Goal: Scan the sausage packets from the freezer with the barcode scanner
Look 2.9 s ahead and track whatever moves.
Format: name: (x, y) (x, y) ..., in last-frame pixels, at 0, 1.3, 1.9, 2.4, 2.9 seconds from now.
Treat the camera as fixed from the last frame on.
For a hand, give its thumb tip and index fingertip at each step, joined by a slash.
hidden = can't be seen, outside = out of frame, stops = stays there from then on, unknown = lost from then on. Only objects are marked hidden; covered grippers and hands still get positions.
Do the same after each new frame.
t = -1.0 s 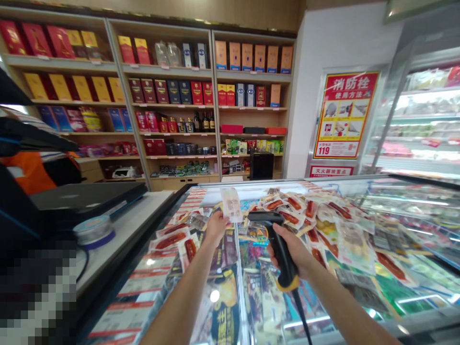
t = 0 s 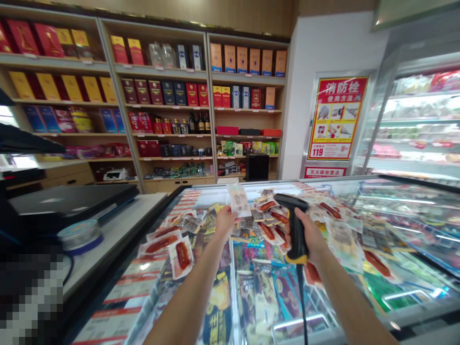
black and yellow barcode scanner: (296, 226) (258, 262) (261, 268) (279, 249) hidden
red sausage packet: (182, 256) (197, 249) (211, 231) (219, 220) (261, 213)
left hand: (237, 214)/(237, 210) (201, 253)/(202, 241) (217, 238)/(221, 222) (226, 229)/(227, 212) (253, 219)/(250, 202)
right hand: (295, 211)/(290, 221) (254, 240)/(251, 256) (254, 247)/(252, 265) (276, 231)/(273, 246) unknown

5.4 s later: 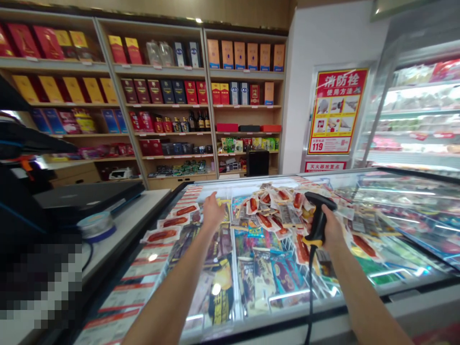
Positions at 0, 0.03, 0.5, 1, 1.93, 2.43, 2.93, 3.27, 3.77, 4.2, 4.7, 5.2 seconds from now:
black and yellow barcode scanner: hidden hidden (280, 229) (254, 249) (285, 226) (291, 225) (298, 223) (249, 240) (240, 250) (276, 225) (309, 219) (288, 225)
red sausage packet: (162, 235) (162, 235) (178, 238) (210, 221) (225, 206) (264, 197) (262, 201) (262, 201) (262, 201) hidden hidden hidden
red sausage packet: (175, 221) (175, 221) (175, 221) (175, 221) (175, 221) (175, 221) (174, 223) (191, 219) (207, 213) (229, 204) (264, 202) (265, 205)
left hand: (223, 205)/(217, 193) (213, 208)/(208, 197) (177, 242)/(173, 234) (203, 229)/(204, 219) (222, 211)/(220, 198) (256, 205)/(259, 191) (173, 226)/(169, 221) (184, 227)/(186, 219) (194, 224)/(200, 211) (217, 215)/(221, 202) (256, 205)/(255, 195) (183, 215)/(181, 209)

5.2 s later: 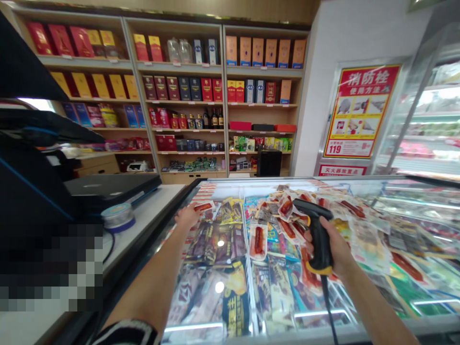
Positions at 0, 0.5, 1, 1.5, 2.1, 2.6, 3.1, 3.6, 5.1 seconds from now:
black and yellow barcode scanner: (318, 234) (297, 242) (267, 255) (317, 228) (246, 238) (189, 246) (175, 265) (175, 271) (185, 252)
red sausage packet: (259, 240) (259, 240) (259, 240) (259, 240) (259, 240) (259, 240) (259, 240) (252, 220) (254, 209)
red sausage packet: (203, 207) (229, 210) (229, 212) (250, 201) (273, 210) hidden hidden hidden hidden
left hand: (199, 211)/(197, 205) (222, 216)/(222, 207) (222, 225)/(224, 208) (243, 214)/(243, 199) (276, 211)/(274, 207) (188, 228)/(198, 234) (180, 242)/(190, 255) (184, 253)/(189, 259) (195, 232)/(199, 242)
right hand: (319, 220)/(311, 232) (295, 224)/(289, 238) (264, 231)/(254, 243) (317, 215)/(310, 225) unknown

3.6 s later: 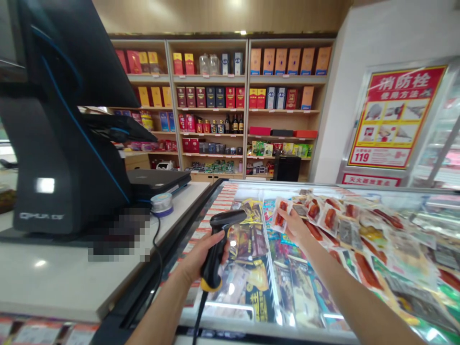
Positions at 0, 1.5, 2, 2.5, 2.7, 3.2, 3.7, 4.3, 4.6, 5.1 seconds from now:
black and yellow barcode scanner: (217, 247) (225, 232) (191, 217) (201, 225) (210, 226) (222, 232) (221, 232) (203, 226) (205, 227) (215, 229)
red sausage packet: (281, 214) (282, 204) (240, 208) (217, 211) stops
grey-backed snack packet: hidden hidden (287, 216) (287, 216) (287, 216) (283, 213) (279, 209) (228, 214) hidden hidden
left hand: (224, 233)/(227, 240) (234, 216)/(235, 226) (205, 213)/(197, 222) (217, 216)/(212, 224) (224, 215)/(219, 226) (234, 219)/(234, 232) (231, 216)/(234, 227) (213, 211)/(212, 222) (217, 215)/(215, 224) (226, 216)/(223, 227)
right hand: (279, 209)/(280, 206) (284, 210)/(288, 208) (244, 209)/(246, 206) (297, 218)/(293, 217) (292, 216)/(294, 215) unknown

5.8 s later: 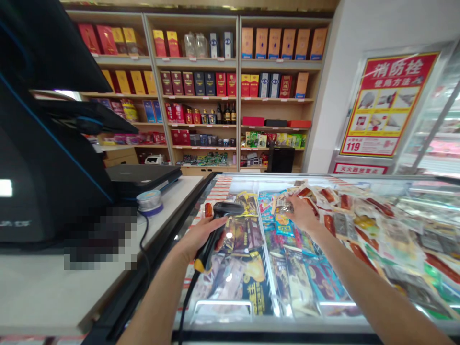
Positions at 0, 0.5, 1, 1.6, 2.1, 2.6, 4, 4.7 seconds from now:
black and yellow barcode scanner: (214, 233) (214, 234) (216, 234) (225, 243) (215, 235) (207, 233) (217, 232) (215, 234)
grey-backed snack packet: (284, 207) (283, 207) (279, 201) (280, 202) (276, 208) (244, 235) (272, 205) (270, 209)
left hand: (227, 218)/(224, 230) (226, 219)/(225, 232) (228, 220)/(227, 230) (236, 230)/(236, 242) (226, 220)/(228, 232) (219, 216)/(220, 228) (224, 215)/(233, 223) (225, 217)/(232, 225)
right hand: (286, 211)/(286, 202) (287, 215)/(290, 205) (283, 200)/(281, 200) (284, 201)/(286, 198) (278, 204)/(279, 206) (254, 238)/(248, 225) (278, 212)/(281, 213) (280, 208)/(281, 207)

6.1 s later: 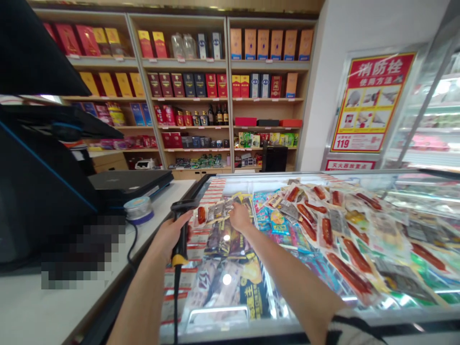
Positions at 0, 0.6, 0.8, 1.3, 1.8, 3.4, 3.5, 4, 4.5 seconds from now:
black and yellow barcode scanner: (180, 230) (208, 237) (208, 240) (210, 241) (213, 242) (195, 234) (196, 235) (208, 241) (209, 242)
grey-backed snack packet: (287, 210) (287, 210) (282, 207) (273, 210) (288, 209) (235, 206) (227, 209) hidden hidden
left hand: (195, 213)/(192, 222) (219, 221)/(221, 233) (220, 222)/(222, 232) (221, 224)/(224, 235) (224, 225)/(225, 237) (209, 216)/(207, 228) (212, 218)/(210, 228) (222, 225)/(222, 234) (222, 225)/(223, 234)
right hand: (232, 210)/(228, 208) (290, 211)/(289, 202) (285, 213)/(281, 199) (275, 217)/(269, 204) (285, 204)/(285, 199) (242, 208)/(242, 204) (261, 203)/(261, 202) (282, 210)/(283, 203) (289, 197)/(289, 199)

